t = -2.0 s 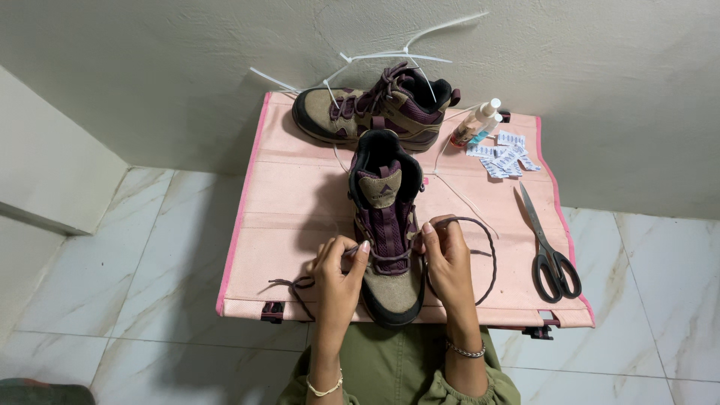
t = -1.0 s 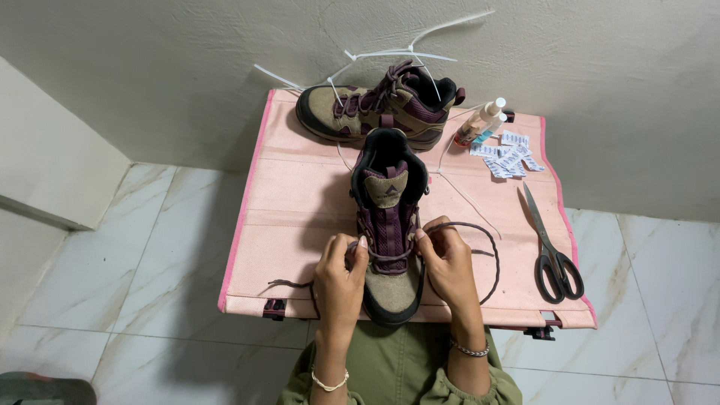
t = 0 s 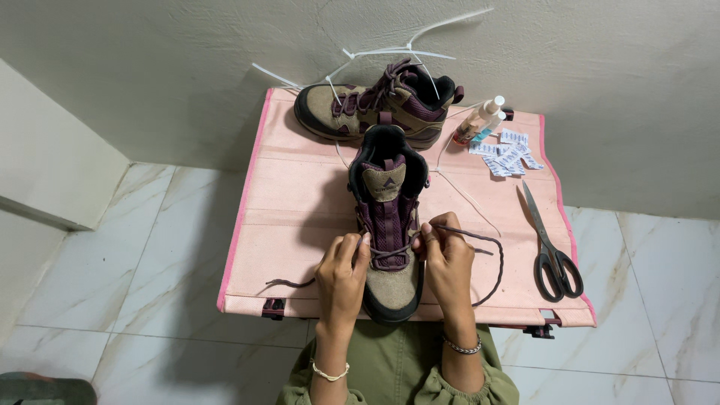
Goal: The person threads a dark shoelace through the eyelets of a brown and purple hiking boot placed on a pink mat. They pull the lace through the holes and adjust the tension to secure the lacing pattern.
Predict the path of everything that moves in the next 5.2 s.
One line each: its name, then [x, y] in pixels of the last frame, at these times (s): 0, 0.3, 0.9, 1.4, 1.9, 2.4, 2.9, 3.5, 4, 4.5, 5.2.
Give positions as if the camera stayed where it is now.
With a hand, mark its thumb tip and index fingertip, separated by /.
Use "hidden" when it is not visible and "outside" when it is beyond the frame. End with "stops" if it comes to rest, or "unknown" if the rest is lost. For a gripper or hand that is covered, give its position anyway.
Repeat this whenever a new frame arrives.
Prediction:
dark purple shoelace: [417, 240] [416, 239] [417, 241] [417, 241] [414, 238] [410, 240] [411, 239] [414, 239] [414, 240] [414, 241] [374, 249]
left hand: [366, 239]/[364, 248] [364, 236]/[361, 248] [360, 235]/[361, 242] [354, 234]/[357, 241] [383, 238]/[360, 233] [381, 233]/[367, 240] [374, 231]/[366, 244] [367, 236]/[362, 240] [362, 235]/[358, 238] [351, 251]/[361, 268] [368, 260]/[375, 238]
right hand: [426, 224]/[422, 231] [413, 234]/[419, 237] [418, 230]/[419, 240] [423, 226]/[421, 235] [403, 236]/[413, 229] [393, 238]/[405, 240] [391, 227]/[407, 237] [419, 225]/[413, 236] [423, 222]/[416, 231] [431, 226]/[416, 246] [384, 291]/[373, 266]

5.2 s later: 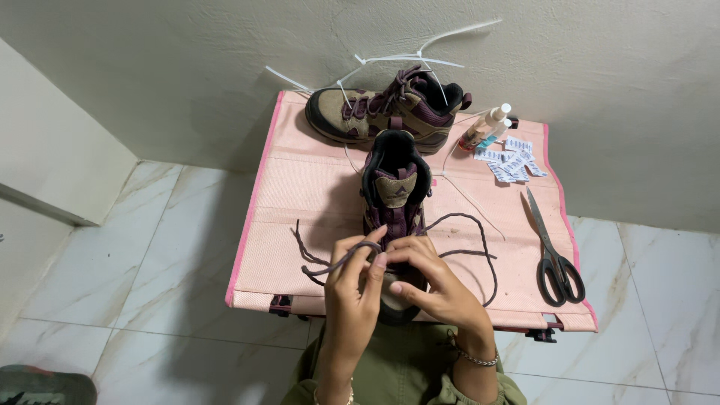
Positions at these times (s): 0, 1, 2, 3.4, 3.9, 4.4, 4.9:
dark purple shoelace: [385, 246] [445, 230] [403, 244] [418, 240] [420, 237] stops
left hand: [381, 256]/[386, 235] [416, 335]/[404, 329] [385, 256]/[401, 249] [402, 248]/[410, 230] stops
right hand: [394, 287]/[383, 264] [498, 226]/[483, 225] [384, 303]/[386, 296] [420, 249]/[421, 253] [413, 247]/[419, 256] [411, 246]/[411, 252] [414, 242]/[414, 251]

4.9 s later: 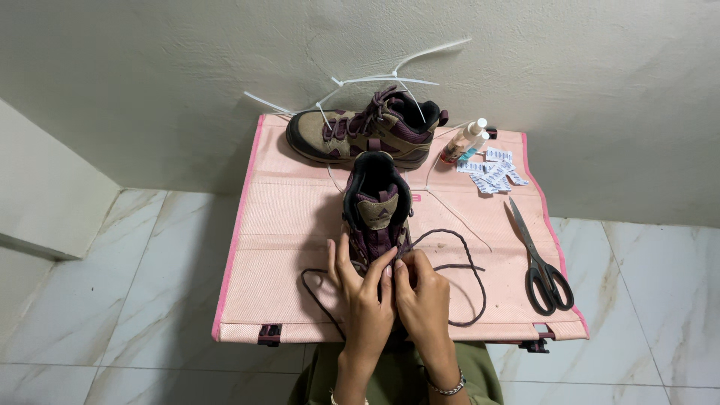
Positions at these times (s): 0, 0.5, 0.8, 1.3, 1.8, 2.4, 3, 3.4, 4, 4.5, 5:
dark purple shoelace: [404, 253] [404, 252] [404, 252] [404, 254] [413, 253] [415, 253] [419, 247] [429, 247] stops
left hand: [385, 268]/[395, 252] [378, 271]/[382, 261] [392, 269]/[392, 255] [394, 267]/[384, 252] [389, 262]/[386, 253] [388, 267]/[387, 252] [386, 268]/[365, 246] [385, 269]/[363, 247] [383, 272]/[362, 248] [349, 263]/[362, 248] [346, 272]/[362, 248]
right hand: [400, 263]/[401, 272] [388, 264]/[393, 274] [396, 257]/[405, 259] [403, 247]/[405, 245] [422, 230]/[421, 238] [401, 242]/[424, 232] [438, 236]/[438, 226] [471, 240]/[468, 244] [469, 239]/[463, 237] [470, 239]/[467, 242] [460, 238]/[452, 242]

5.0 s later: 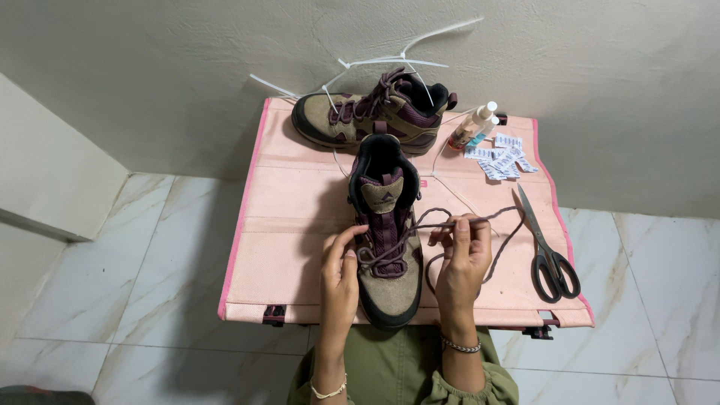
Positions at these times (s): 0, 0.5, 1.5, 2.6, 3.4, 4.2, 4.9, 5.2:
dark purple shoelace: [435, 228] [431, 229] [423, 229] [419, 231] [423, 230] [420, 237] [415, 238] [413, 239]
left hand: [349, 253]/[365, 229] [355, 257]/[365, 230] [380, 259]/[372, 237] [381, 256]/[378, 251] [391, 229]/[368, 236] [377, 242]/[377, 238] [387, 239]/[399, 237] [382, 237]/[394, 234]
right hand: [464, 220]/[456, 224] [407, 224]/[411, 227] [410, 223]/[415, 225] [412, 224]/[413, 221] [424, 217]/[420, 224] [415, 250]/[417, 246] [415, 256]/[414, 240] [404, 265]/[407, 239]

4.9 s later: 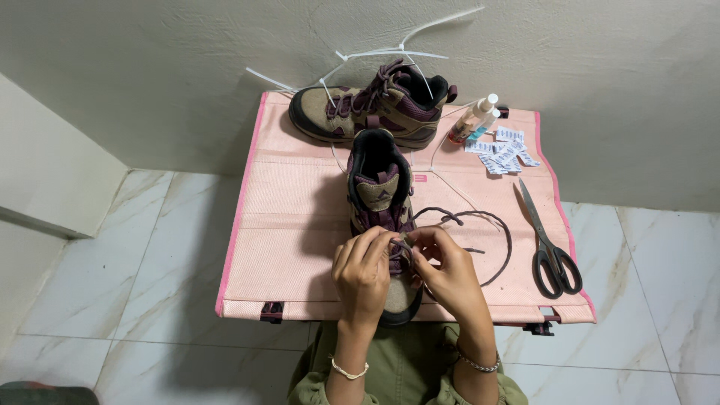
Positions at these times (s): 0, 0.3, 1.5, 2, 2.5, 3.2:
left hand: [385, 236]/[397, 234] [379, 234]/[392, 231] [325, 237]/[336, 238] [348, 274]/[370, 248] [377, 267]/[385, 266] [345, 266]/[353, 263]
right hand: [414, 253]/[413, 237] [403, 262]/[405, 236] [385, 308]/[398, 311] [436, 277]/[427, 273] [381, 319]/[375, 324] [440, 243]/[424, 255]

